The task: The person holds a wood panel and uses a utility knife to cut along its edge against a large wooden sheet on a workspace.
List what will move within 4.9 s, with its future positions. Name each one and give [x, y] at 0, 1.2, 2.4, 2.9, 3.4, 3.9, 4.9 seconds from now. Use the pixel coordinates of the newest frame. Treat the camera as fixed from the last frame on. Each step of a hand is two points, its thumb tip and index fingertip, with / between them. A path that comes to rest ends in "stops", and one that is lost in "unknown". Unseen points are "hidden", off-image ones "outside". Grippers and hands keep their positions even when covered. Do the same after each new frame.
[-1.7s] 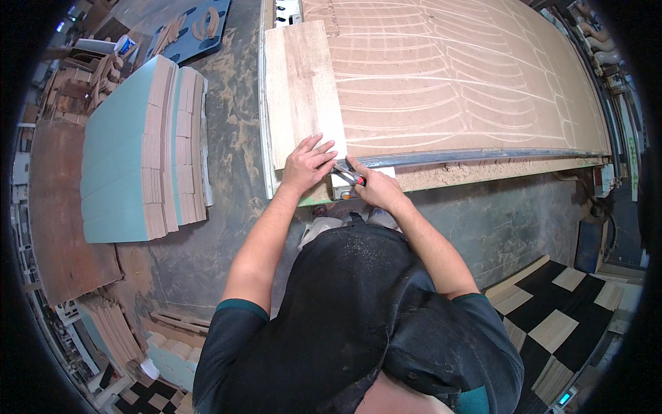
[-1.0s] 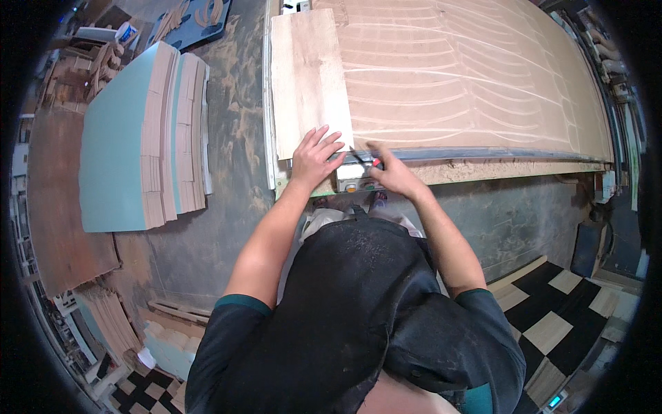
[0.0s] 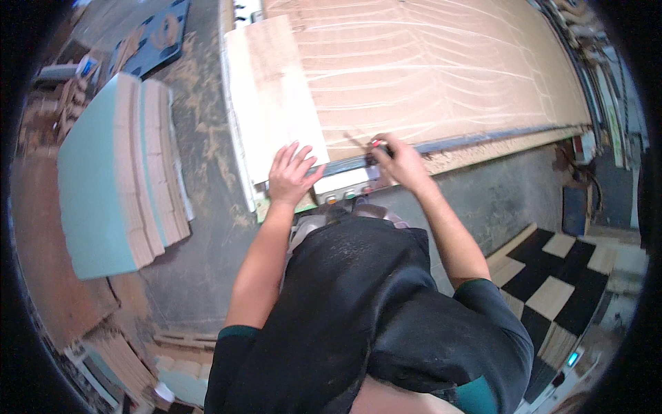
red and black utility knife: [374, 145] [346, 162] [344, 140] [344, 136] [342, 134] [343, 134] [380, 148]
right hand: [376, 152]/[378, 140] [354, 165]/[353, 139] [345, 139]/[341, 132] [344, 137]/[343, 131] [342, 136]/[340, 133] [345, 135]/[341, 132] [381, 152]/[379, 142]

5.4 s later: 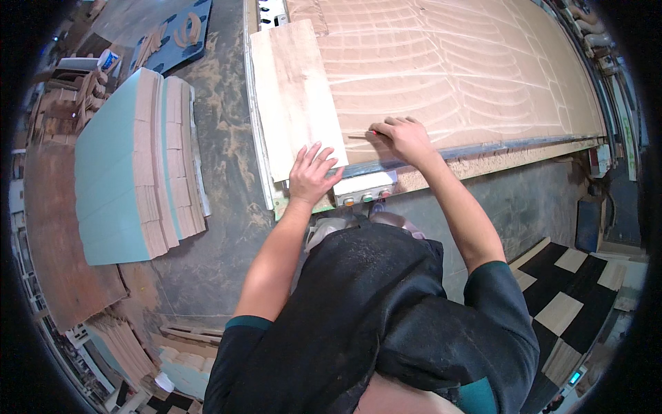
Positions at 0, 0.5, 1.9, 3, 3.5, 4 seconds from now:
red and black utility knife: [373, 134] [355, 114] [348, 93] [370, 97] [371, 95] [369, 84]
right hand: [375, 137]/[376, 130] [354, 116]/[353, 111] [348, 96]/[343, 95] [369, 102]/[369, 97] [369, 99]/[369, 93] [365, 89]/[369, 85]

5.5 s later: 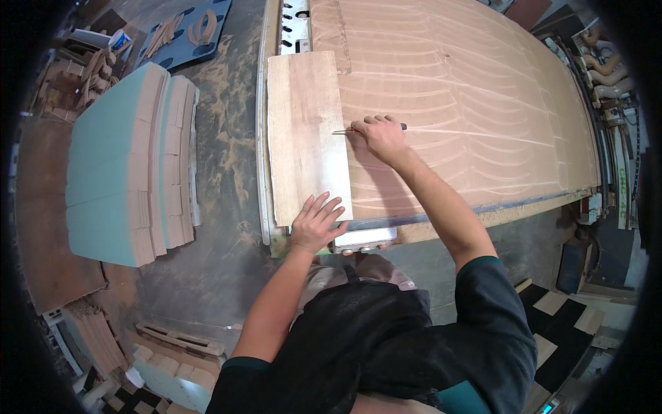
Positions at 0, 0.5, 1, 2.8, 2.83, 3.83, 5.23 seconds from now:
red and black utility knife: [362, 129] [363, 129] [372, 124] [371, 93] [371, 93] [385, 110] [355, 75]
right hand: [356, 132]/[357, 128] [355, 132]/[358, 129] [374, 127]/[368, 125] [370, 94]/[368, 94] [370, 95]/[368, 95] [382, 113]/[381, 101] [352, 78]/[350, 74]

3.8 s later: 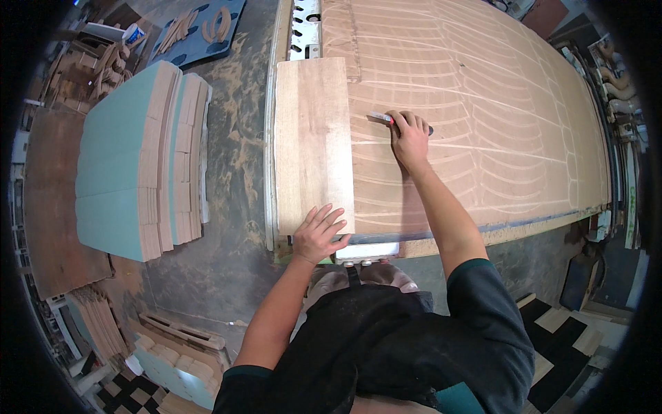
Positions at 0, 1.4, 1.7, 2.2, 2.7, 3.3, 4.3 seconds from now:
red and black utility knife: [394, 121] [366, 84] [368, 82] [370, 84] [383, 89] [425, 142] [451, 166]
right hand: [392, 124]/[391, 113] [362, 87]/[360, 82] [366, 84]/[361, 84] [370, 86]/[367, 87] [378, 93]/[379, 90] [426, 146]/[429, 136] [448, 169]/[456, 160]

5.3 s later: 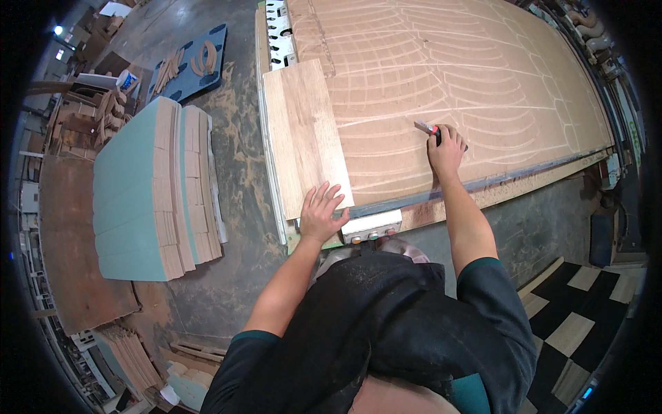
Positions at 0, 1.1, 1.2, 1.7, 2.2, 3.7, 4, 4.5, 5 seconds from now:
light wood-grain panel: [305, 136] [305, 136] [304, 137] [307, 135] [305, 134] [295, 155] [311, 172] [316, 188] [407, 135]
red and black utility knife: hidden [433, 130] [434, 131] [434, 131] [432, 134] [427, 146] [433, 178] [450, 175] [512, 146]
left hand: [345, 208]/[341, 198] [343, 208]/[340, 197] [342, 208]/[339, 198] [342, 206]/[339, 198] [341, 195]/[335, 188] [296, 209]/[285, 208] [306, 232]/[300, 227] [305, 258]/[299, 250] [387, 201]/[377, 195]

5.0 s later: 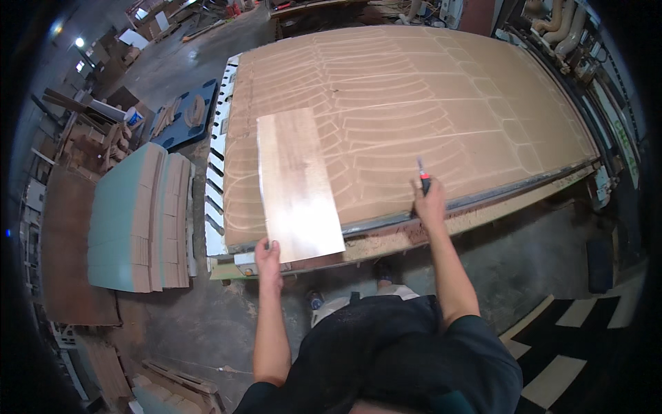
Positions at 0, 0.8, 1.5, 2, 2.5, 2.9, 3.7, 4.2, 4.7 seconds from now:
light wood-grain panel: [299, 182] [343, 167] [322, 170] [293, 176] [299, 165] [297, 164] [299, 172] [309, 184] [305, 183]
red and black utility knife: [425, 180] [443, 177] [448, 173] [415, 181] [414, 185] [413, 185] [413, 186] [410, 190] [326, 217]
left hand: [276, 240]/[272, 236] [328, 220]/[322, 217] [296, 225]/[292, 220] [269, 227]/[267, 224] [270, 225]/[267, 220] [270, 225]/[267, 220] [274, 226]/[271, 222] [299, 242]/[293, 237] [301, 243]/[293, 239]
right hand: [417, 182]/[428, 177] [444, 186]/[449, 176] [446, 185]/[452, 175] [415, 190]/[422, 179] [415, 193]/[420, 181] [415, 194]/[420, 182] [414, 195]/[420, 183] [409, 198]/[414, 181] [332, 226]/[331, 206]

